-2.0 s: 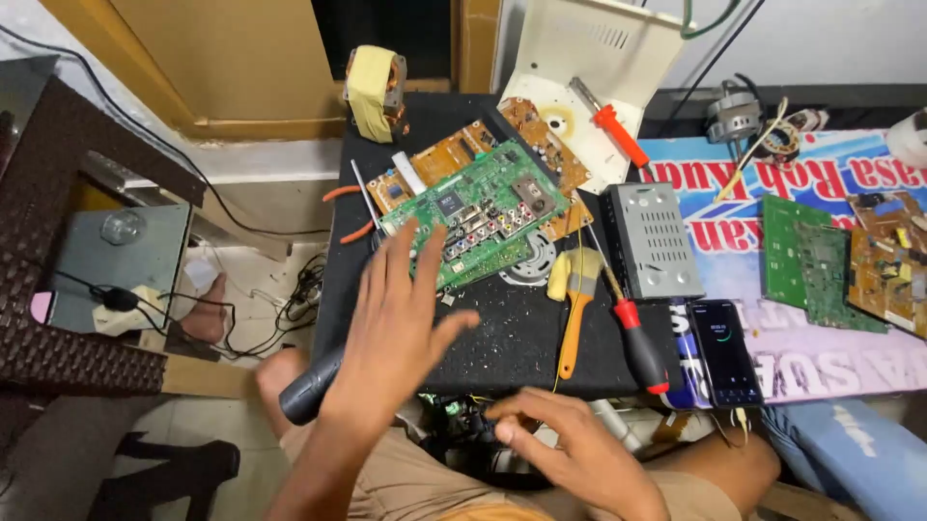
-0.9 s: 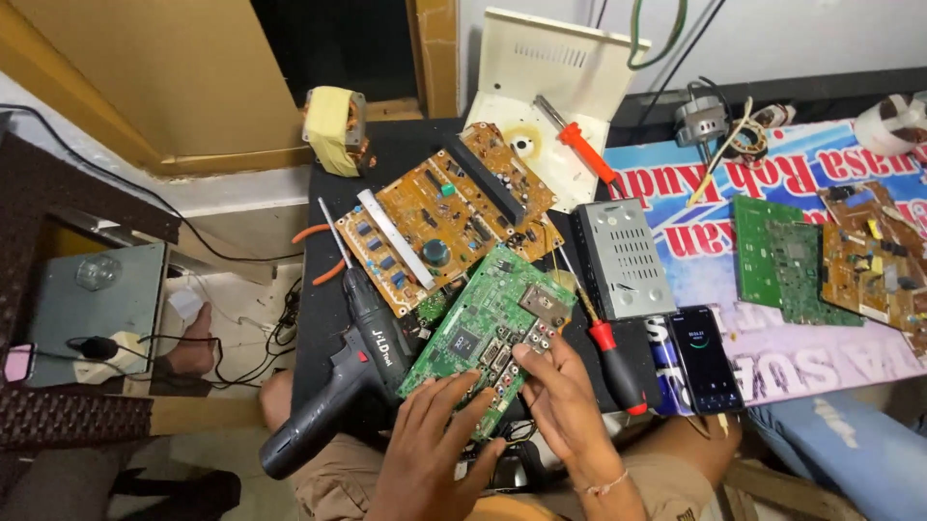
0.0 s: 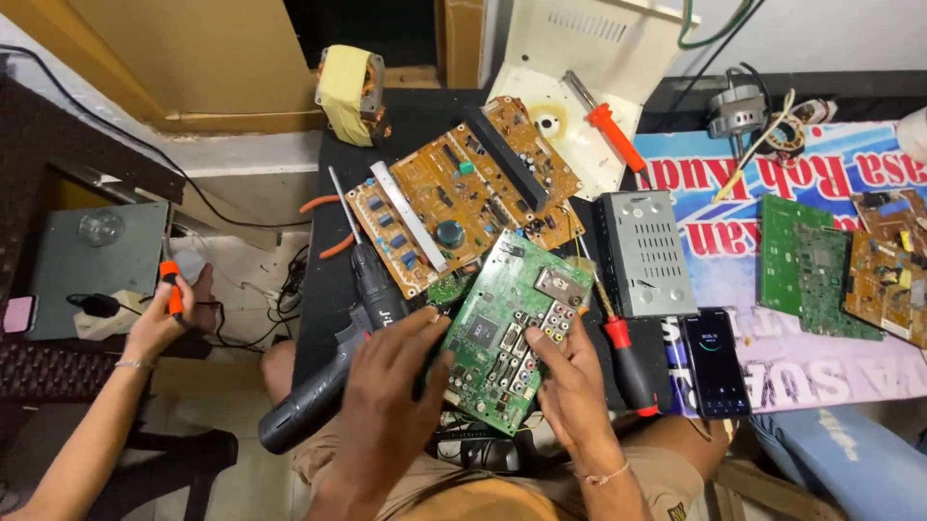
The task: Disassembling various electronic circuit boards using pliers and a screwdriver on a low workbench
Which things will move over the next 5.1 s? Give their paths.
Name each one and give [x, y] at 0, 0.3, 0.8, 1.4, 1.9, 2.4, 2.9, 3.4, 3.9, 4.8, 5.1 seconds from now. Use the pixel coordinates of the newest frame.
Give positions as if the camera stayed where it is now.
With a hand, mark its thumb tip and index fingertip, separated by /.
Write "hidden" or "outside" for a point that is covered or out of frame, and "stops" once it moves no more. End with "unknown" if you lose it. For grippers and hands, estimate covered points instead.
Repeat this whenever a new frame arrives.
green circuit board with AV jacks: [514, 333] [509, 333] [513, 332] [535, 328] [550, 314] [506, 316] [506, 325] [510, 325] [513, 321] [488, 331] [488, 331]
orange-handled cutting pliers: [336, 224] [336, 224] [336, 224] [336, 224] [336, 224] [336, 224] [336, 224] [338, 250] [286, 261] [347, 288] [359, 288]
left hand: [450, 358]/[441, 322] [448, 357]/[440, 328] [453, 341]/[447, 305] [499, 375]/[489, 315] [429, 380]/[431, 345] [327, 308]/[325, 278] [329, 264]/[335, 252] [347, 270]/[332, 202] [297, 275]/[284, 263] [366, 278]/[384, 272] [371, 276]/[395, 278]
right hand: [534, 337]/[545, 291] [531, 340]/[537, 293] [538, 349]/[552, 292] [564, 336]/[550, 303] [588, 320]/[566, 301] [545, 351]/[551, 319] [544, 355]/[551, 332] [545, 354]/[536, 309] [543, 344]/[545, 291] [553, 326]/[556, 358] [520, 174]/[548, 163]

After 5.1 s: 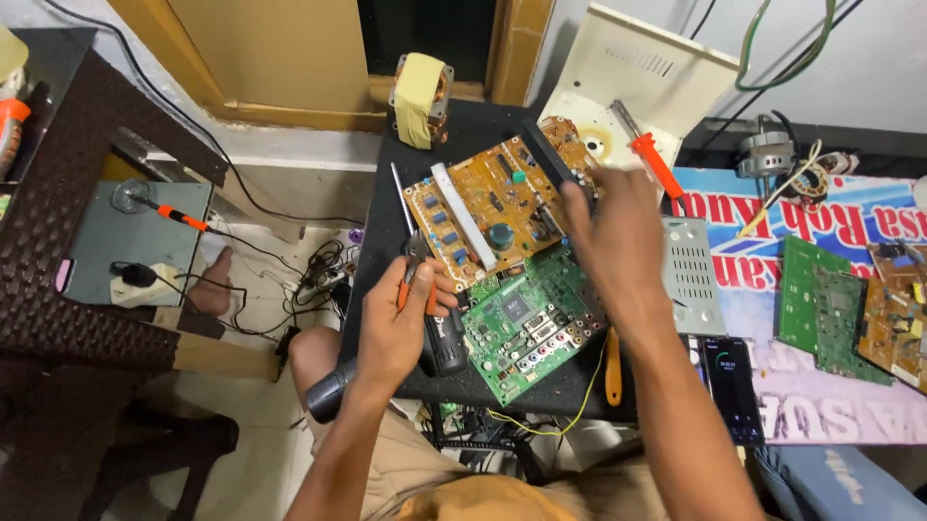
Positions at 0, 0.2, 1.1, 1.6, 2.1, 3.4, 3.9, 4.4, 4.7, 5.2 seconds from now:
orange-handled cutting pliers: [416, 275] [403, 272] [399, 272] [432, 222] [467, 201] [406, 456] [355, 435] [284, 310] [296, 308] [364, 308]
large orange and green circuit board: [495, 210] [492, 207] [689, 232] [692, 255] [690, 250] [597, 263] [575, 264] [589, 264] stops
small green and orange circuit board with white transformer: [520, 283] [520, 283] [520, 283] [520, 283] [509, 244] [424, 305] [413, 323] [407, 272] [428, 273] [505, 280]
left hand: [424, 267]/[442, 271] [413, 265]/[436, 268] [418, 271]/[434, 267] [446, 236]/[440, 218] [474, 231]/[467, 212] [433, 375]/[423, 370] [397, 383]/[409, 361] [361, 282]/[330, 292] [371, 281]/[339, 286] [441, 274]/[401, 293]
right hand: [568, 186]/[592, 179] [521, 159]/[557, 144] [690, 340]/[767, 222] [706, 323]/[755, 216] [682, 298]/[697, 243] [604, 196]/[585, 161] [640, 136]/[623, 124] [724, 158]/[696, 148] [679, 212]/[677, 195] [573, 299]/[542, 328]

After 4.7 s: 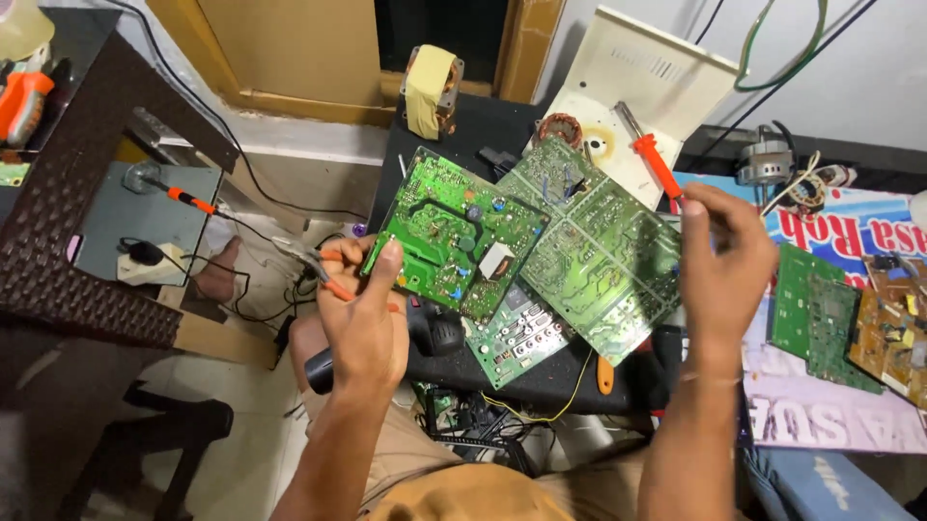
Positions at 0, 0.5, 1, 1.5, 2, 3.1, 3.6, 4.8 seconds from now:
orange-handled cutting pliers: [324, 269] [385, 268] [521, 339] [507, 319] [526, 336] [527, 345] [527, 317] [527, 312]
small green and orange circuit board with white transformer: [456, 234] [517, 249] [567, 249] [558, 246] [601, 243] [594, 242] [599, 246] [609, 254]
left hand: [391, 256]/[360, 260] [460, 251]/[420, 267] [552, 321]/[549, 293] [525, 301]/[537, 289] [535, 335]/[568, 350] [546, 355]/[561, 356] [516, 338]/[514, 299] [518, 328]/[515, 297]
right hand: [691, 210]/[690, 193] [584, 287]/[551, 314] [614, 315]/[586, 316] [603, 310]/[575, 308] [631, 323]/[613, 323] [625, 328]/[601, 355] [611, 336]/[604, 381] [598, 344]/[587, 358]

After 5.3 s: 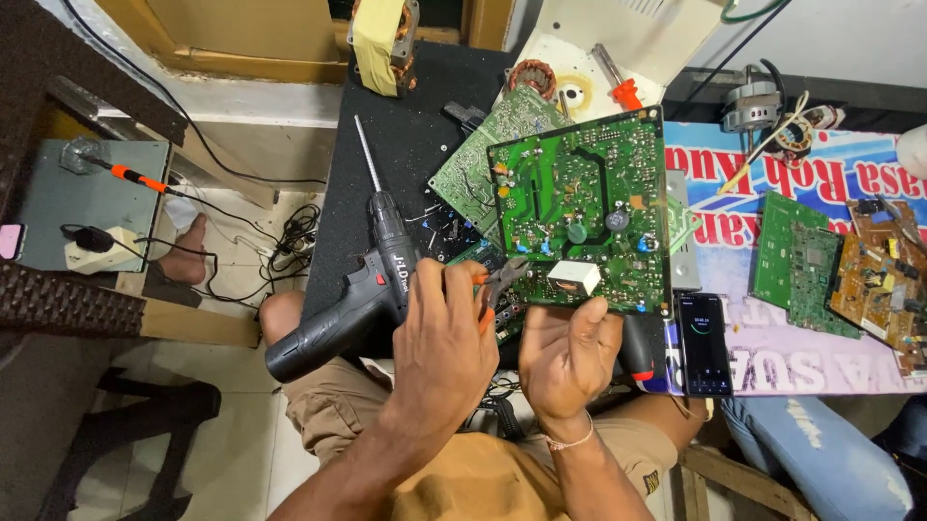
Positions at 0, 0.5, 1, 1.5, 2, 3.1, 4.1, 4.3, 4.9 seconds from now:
orange-handled cutting pliers: [491, 291] [495, 287] [499, 289] [502, 289] [498, 305] [452, 260] [466, 261] [468, 258] [476, 256]
small green and orange circuit board with white transformer: [579, 213] [581, 232] [582, 249] [588, 247] [575, 246] [562, 164] [551, 176] [547, 181] [549, 190]
left hand: [482, 304]/[478, 275] [488, 309]/[482, 271] [485, 309]/[482, 274] [491, 313]/[488, 269] [506, 306]/[495, 289] [460, 250]/[483, 271] [463, 275]/[460, 250] stops
right hand: [558, 302]/[568, 297] [574, 324]/[546, 317] [570, 337]/[562, 309] [576, 339]/[575, 307] [587, 333]/[553, 347] [579, 234]/[570, 213] [574, 251]/[563, 225] [561, 256]/[556, 224] [551, 284]/[538, 262]

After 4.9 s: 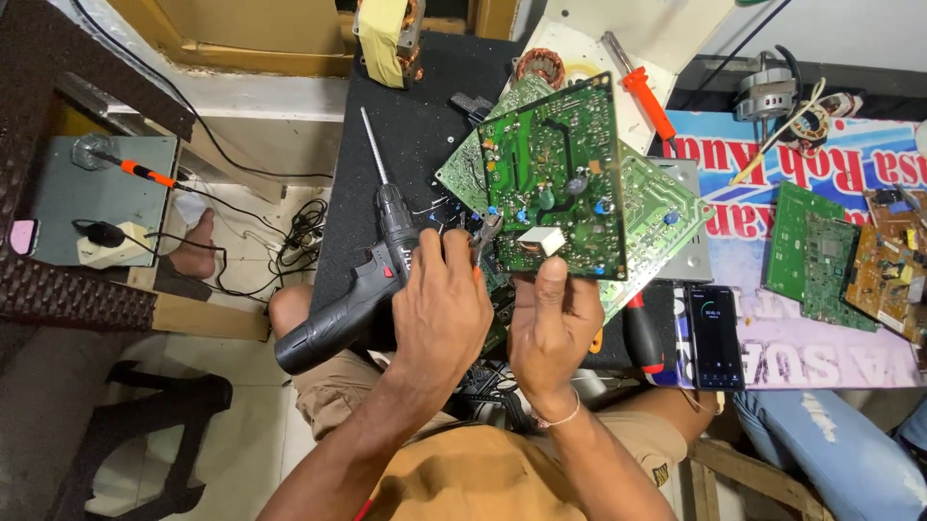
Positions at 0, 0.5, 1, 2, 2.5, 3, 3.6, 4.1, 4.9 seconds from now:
orange-handled cutting pliers: [481, 247] [477, 245] [470, 242] [475, 244] [469, 246] [448, 240] [415, 235] [460, 284] [488, 274]
small green and orange circuit board with white transformer: [555, 179] [562, 163] [551, 164] [543, 172] [540, 169] [575, 161] [548, 204] [545, 208] [540, 226]
left hand: [468, 265]/[469, 247] [465, 257]/[463, 243] [458, 251]/[456, 238] [452, 258]/[463, 251] [448, 264]/[460, 260] [447, 249]/[453, 265] [453, 246]/[459, 243] [500, 267]/[486, 255] [526, 267]/[517, 266]
right hand: [557, 275]/[544, 252] [580, 241]/[563, 221] [564, 237]/[559, 207] [562, 231]/[549, 205] [559, 223]/[546, 208] [600, 210]/[591, 194] [601, 246]/[592, 225] [588, 272]/[587, 249] [562, 291]/[566, 264]

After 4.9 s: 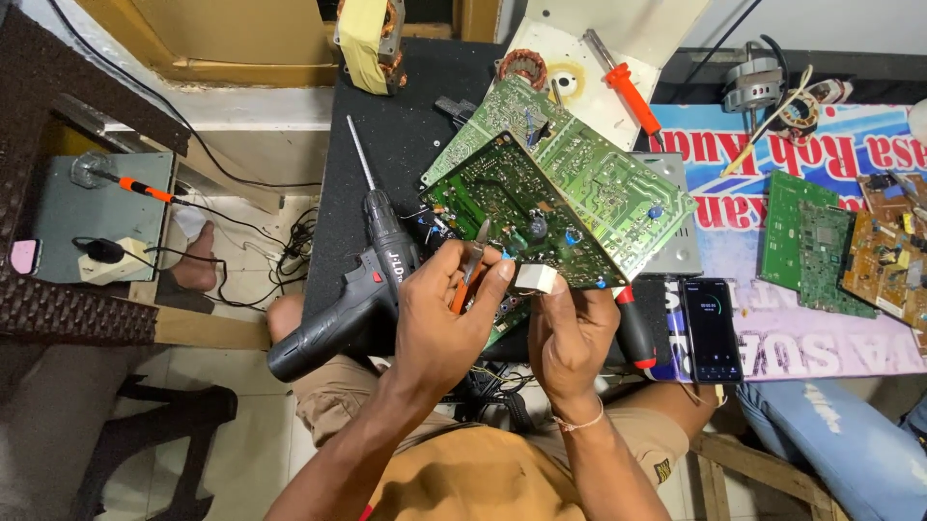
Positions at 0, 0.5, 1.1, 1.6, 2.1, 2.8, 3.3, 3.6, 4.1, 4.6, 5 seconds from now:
orange-handled cutting pliers: [468, 275] [470, 261] [464, 264] [431, 256] [419, 230] [471, 259] [478, 259] [479, 260] [453, 248] [478, 277] [470, 280]
small green and orange circuit board with white transformer: [521, 224] [515, 219] [512, 213] [511, 210] [581, 202] [527, 231] [505, 240] [501, 243] [500, 244] [506, 248] [499, 258]
left hand: [505, 266]/[497, 266] [518, 254]/[482, 235] [479, 243]/[485, 226] [446, 231]/[459, 228] [418, 237]/[418, 225] [507, 247]/[498, 227] [505, 238]/[505, 218] [492, 239]/[499, 220] [482, 230]/[486, 228] [485, 277]/[500, 314] [482, 279]/[484, 323]
right hand: [547, 288]/[549, 261] [540, 292]/[544, 263] [543, 290]/[542, 267] [543, 273]/[536, 250] [595, 254]/[616, 214] [548, 281]/[540, 263] [533, 296]/[522, 283] [534, 297]/[521, 278] [539, 288]/[533, 258] [558, 289]/[560, 256] [559, 297]/[562, 266]

